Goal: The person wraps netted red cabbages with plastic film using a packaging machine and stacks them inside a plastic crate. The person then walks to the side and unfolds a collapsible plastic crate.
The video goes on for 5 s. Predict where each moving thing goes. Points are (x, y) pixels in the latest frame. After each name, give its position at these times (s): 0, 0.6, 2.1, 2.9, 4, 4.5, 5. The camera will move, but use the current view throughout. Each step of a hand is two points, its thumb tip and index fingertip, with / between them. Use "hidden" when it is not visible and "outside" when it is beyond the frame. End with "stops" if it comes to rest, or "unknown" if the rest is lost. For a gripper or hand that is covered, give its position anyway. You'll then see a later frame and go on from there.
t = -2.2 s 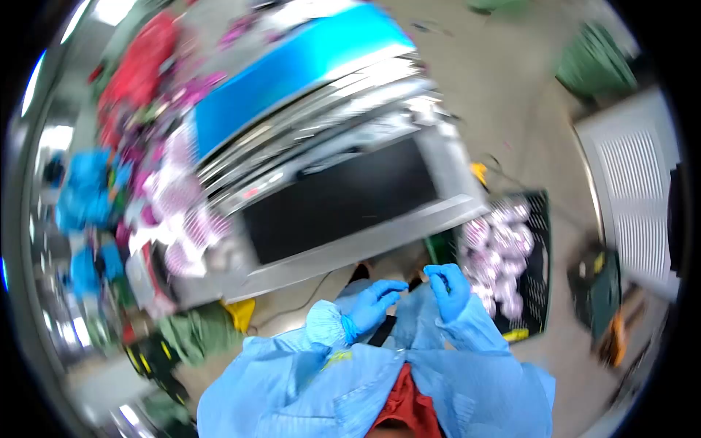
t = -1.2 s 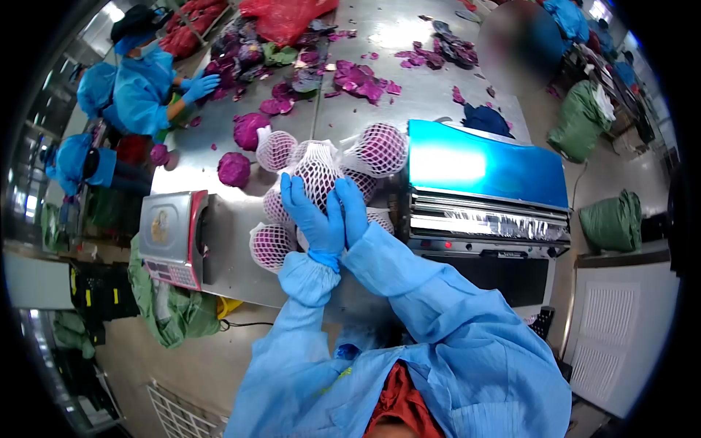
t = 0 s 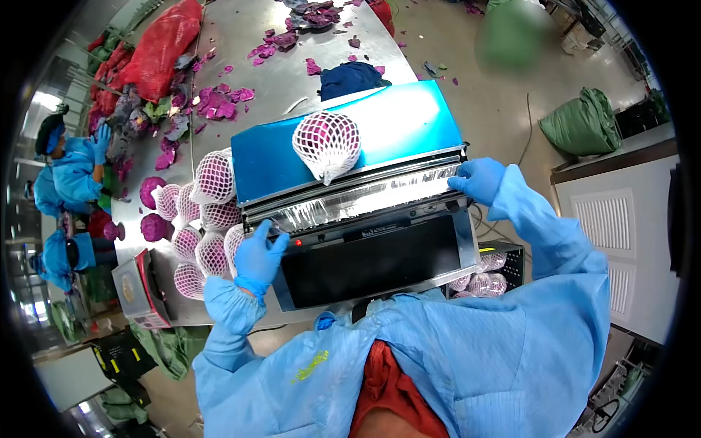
red cabbage in white foam net: (326, 143) (326, 143) (375, 267) (378, 271) (409, 265) (405, 290) (410, 311)
sheet of clear plastic film: (359, 198) (361, 204) (371, 254) (376, 275) (407, 267) (406, 291) (415, 310)
left hand: (283, 236)/(267, 226) (283, 218)/(288, 223) (338, 307)/(328, 273) (308, 304)/(316, 301) (379, 244)/(384, 247) (392, 251)/(407, 261) (408, 321)/(423, 279)
right hand: (456, 183)/(465, 180) (437, 177)/(436, 186) (411, 292)/(399, 238) (446, 274)/(437, 272) (407, 237)/(413, 233) (421, 253)/(424, 246) (408, 288)/(410, 274)

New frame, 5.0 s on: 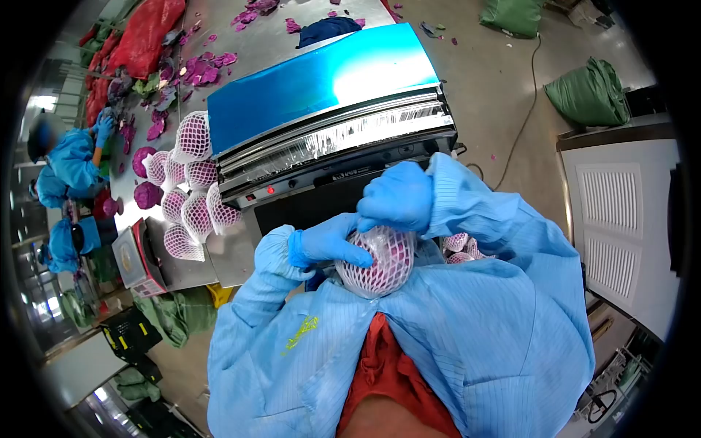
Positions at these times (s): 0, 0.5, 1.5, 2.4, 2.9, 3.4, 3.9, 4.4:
red cabbage in white foam net: (377, 258) (392, 276) (352, 369) (437, 393) (445, 380) (441, 369) (462, 326) (452, 311)
sheet of clear plastic film: (377, 255) (392, 273) (365, 363) (448, 387) (448, 378) (441, 369) (462, 326) (452, 311)
left hand: (368, 267)/(391, 223) (390, 251)/(403, 238) (356, 348)/(363, 344) (455, 371)/(453, 371) (467, 370)/(495, 353) (457, 355)/(463, 353) (464, 306)/(461, 316) (454, 310)/(453, 308)
right hand: (366, 228)/(369, 213) (369, 244)/(372, 238) (417, 339)/(412, 339) (489, 376)/(482, 375) (473, 342)/(468, 345) (459, 348)/(462, 345) (461, 336)/(477, 327) (448, 305)/(459, 319)

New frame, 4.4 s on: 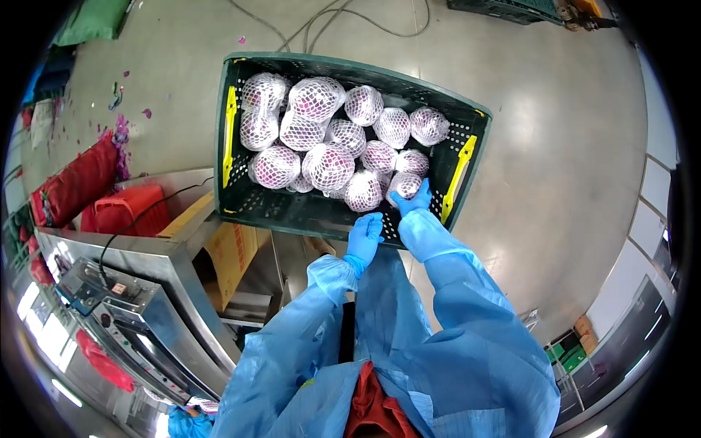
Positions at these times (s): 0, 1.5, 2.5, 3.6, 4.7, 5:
red cabbage in white foam net: (231, 411) (231, 411) (237, 417) (108, 363) (189, 405) (190, 406)
left hand: (378, 221)/(380, 215) (238, 399)/(234, 392) (239, 417)/(240, 413) (113, 379)/(111, 373) (183, 413)/(190, 421) (163, 410)/(165, 407)
right hand: (390, 196)/(428, 178) (250, 338)/(256, 332) (239, 427)/(225, 417) (104, 380)/(98, 362) (163, 403)/(147, 404) (164, 398)/(152, 395)

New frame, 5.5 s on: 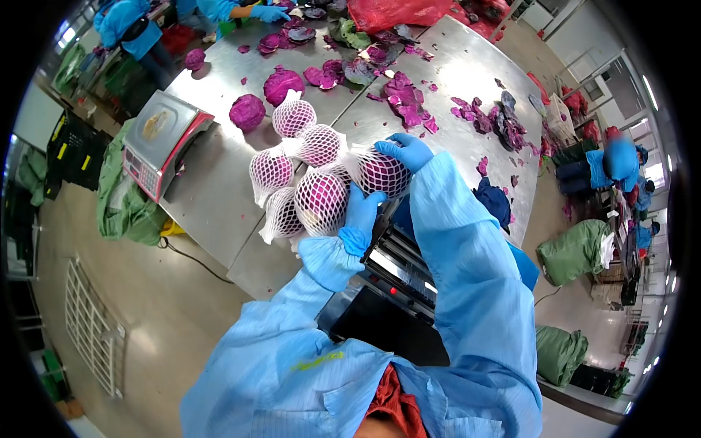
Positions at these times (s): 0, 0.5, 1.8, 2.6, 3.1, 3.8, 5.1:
large red cabbage in white foam net: (381, 172) (485, 234) (502, 273) (502, 273) (508, 255) (426, 353) (430, 370)
sheet of clear plastic film: hidden hidden (462, 308) (537, 307) (504, 264) (435, 346) (436, 371)
left hand: (379, 192)/(368, 173) (471, 217)/(468, 228) (425, 279)/(419, 284) (504, 255)/(502, 261) (504, 259)/(497, 241) (405, 350)/(397, 343) (404, 327)/(405, 335)
right hand: (377, 146)/(386, 142) (519, 228)/(499, 235) (496, 328)/(488, 333) (570, 327)/(561, 328) (513, 283)/(525, 252) (449, 370)/(458, 344) (480, 382)/(470, 386)

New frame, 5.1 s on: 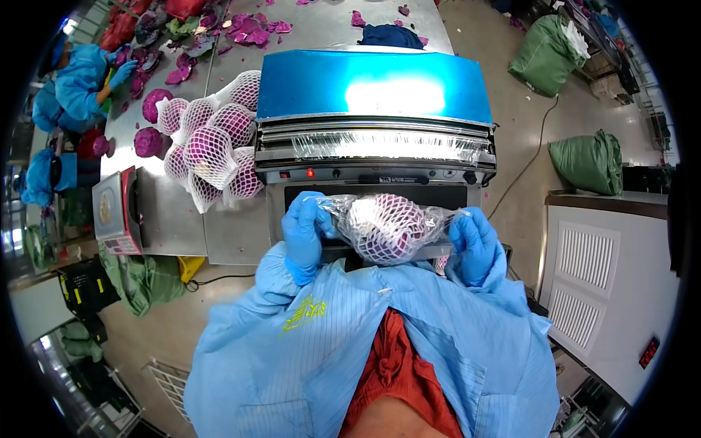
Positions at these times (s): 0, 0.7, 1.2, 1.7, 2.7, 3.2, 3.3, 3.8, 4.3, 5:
large red cabbage in white foam net: (384, 229) (388, 226) (422, 251) (400, 276) (363, 343) (408, 330) (419, 327) (445, 315) (456, 309) (462, 293)
sheet of clear plastic film: (386, 227) (388, 227) (421, 248) (398, 272) (361, 341) (404, 328) (416, 326) (444, 314) (455, 309) (462, 293)
left hand: (310, 198)/(322, 205) (366, 188)/(362, 191) (435, 203)/(442, 194) (422, 242)/(418, 244) (386, 329)/(392, 286) (420, 313)/(425, 316) (430, 316)/(432, 318) (455, 307)/(458, 301) (446, 303)/(457, 293) (443, 298)/(449, 280)
right hand: (465, 215)/(454, 225) (410, 199)/(414, 198) (439, 207)/(443, 210) (428, 235)/(433, 232) (369, 312)/(370, 300) (432, 349)/(441, 329) (437, 345)/(447, 330) (457, 320)/(455, 318) (467, 303)/(481, 309) (474, 292)/(471, 298)

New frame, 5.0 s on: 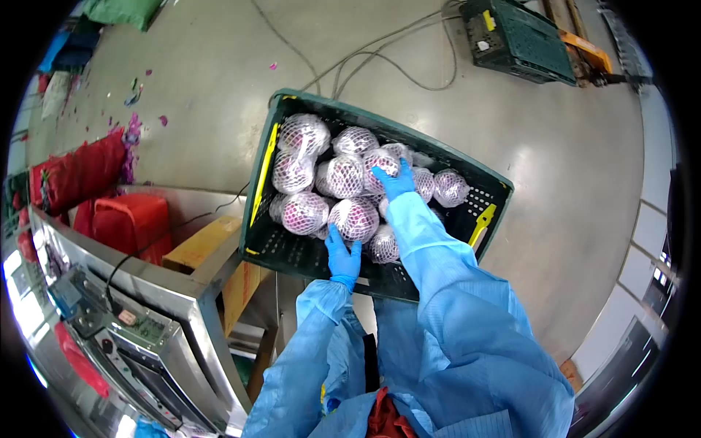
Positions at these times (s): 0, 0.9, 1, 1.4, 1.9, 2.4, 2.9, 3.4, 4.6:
large red cabbage in white foam net: (382, 171) (404, 205) (404, 205) (404, 205) hidden hidden hidden hidden hidden
sheet of clear plastic film: (382, 171) (404, 205) (404, 205) (404, 205) hidden hidden hidden hidden hidden
dark green collapsible crate: (520, 39) (520, 39) (520, 39) (520, 39) (520, 39) (521, 46) (523, 49) (530, 67) (530, 63)
left hand: (358, 242)/(330, 223) (396, 358)/(385, 347) (403, 362)/(396, 354) (512, 295)/(505, 291) (584, 181)/(580, 174) (582, 84)/(580, 83) (571, 30)/(568, 24) (576, 73)/(570, 72) (545, 40)/(540, 44)
right hand: (371, 170)/(396, 157) (454, 342)/(452, 334) (466, 339)/(464, 333) (558, 279)/(555, 277) (588, 166)/(583, 166) (564, 50)/(562, 43) (565, 41)/(562, 37) (563, 53)/(556, 45) (562, 17)/(561, 11)

